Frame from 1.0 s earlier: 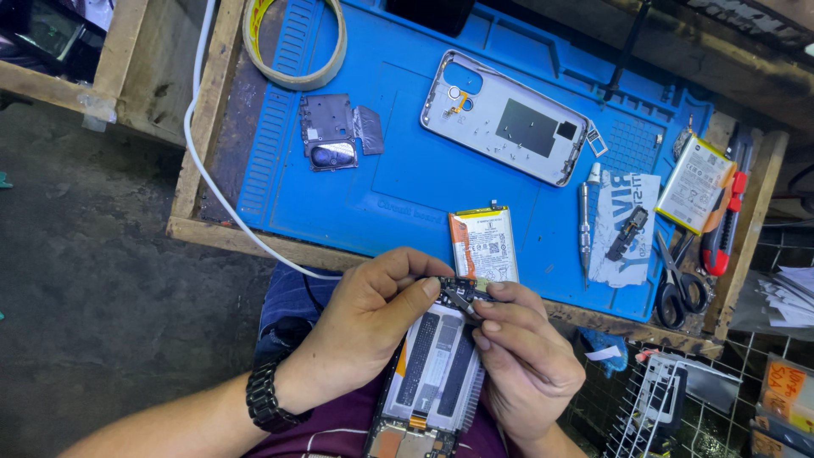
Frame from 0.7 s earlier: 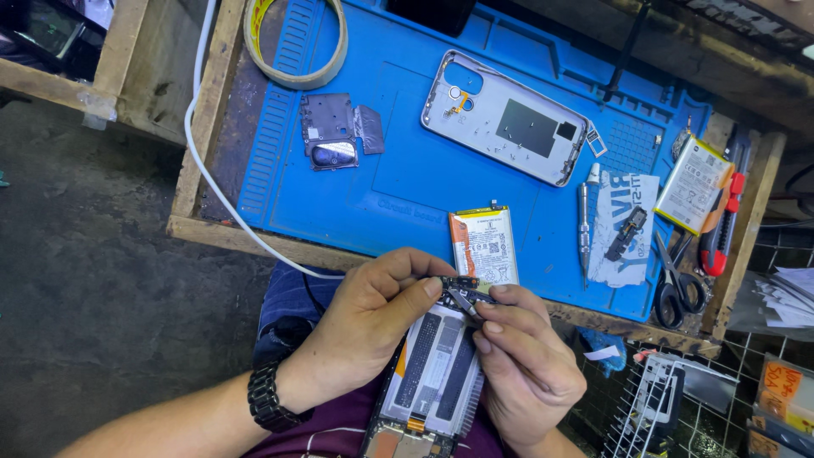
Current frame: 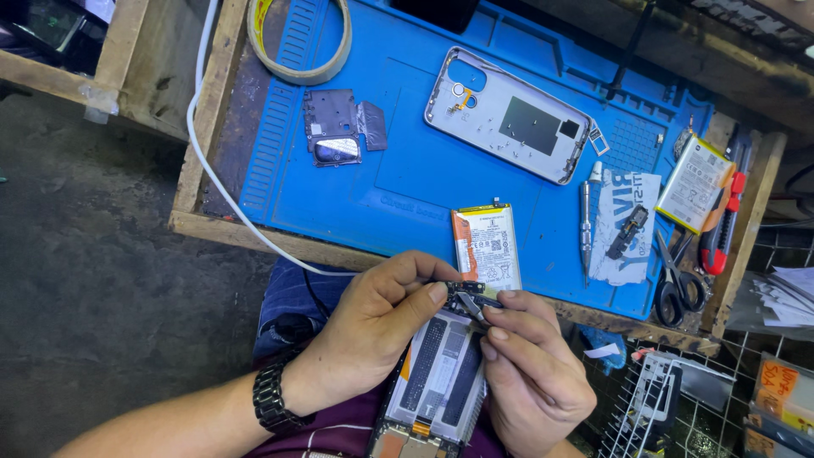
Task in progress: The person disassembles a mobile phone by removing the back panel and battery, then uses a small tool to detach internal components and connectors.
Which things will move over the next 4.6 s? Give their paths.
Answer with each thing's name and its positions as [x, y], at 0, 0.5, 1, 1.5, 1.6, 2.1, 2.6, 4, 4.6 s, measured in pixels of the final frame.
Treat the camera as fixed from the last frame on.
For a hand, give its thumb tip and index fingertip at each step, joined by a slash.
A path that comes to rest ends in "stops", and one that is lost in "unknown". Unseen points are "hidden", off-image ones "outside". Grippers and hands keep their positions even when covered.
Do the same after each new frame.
opened phone chassis: [435, 379] [436, 374] [435, 380] [443, 378] [442, 375] [415, 262] [424, 231] [421, 209] [421, 209]
small black circuit board: [463, 290] [461, 280] [465, 289] [468, 291] [471, 287] [554, 247] [526, 234] [491, 270] [495, 276]
small metal pry tool: [472, 308] [467, 303] [468, 319] [522, 301] [495, 294] hidden hidden hidden hidden
left hand: [441, 291]/[461, 286] [438, 288]/[457, 282] [442, 296]/[463, 287] [444, 298]/[460, 286] [443, 300]/[455, 287] [417, 183]/[422, 164] [422, 165]/[428, 148] [484, 288]/[494, 260] [470, 261]/[466, 250]
right hand: [481, 343]/[492, 328] [471, 338]/[482, 321] [470, 341]/[484, 325] [563, 302]/[552, 283] [507, 305]/[501, 280] [568, 257]/[577, 242] [542, 250]/[546, 234] [498, 279]/[503, 270] [500, 282]/[507, 282]

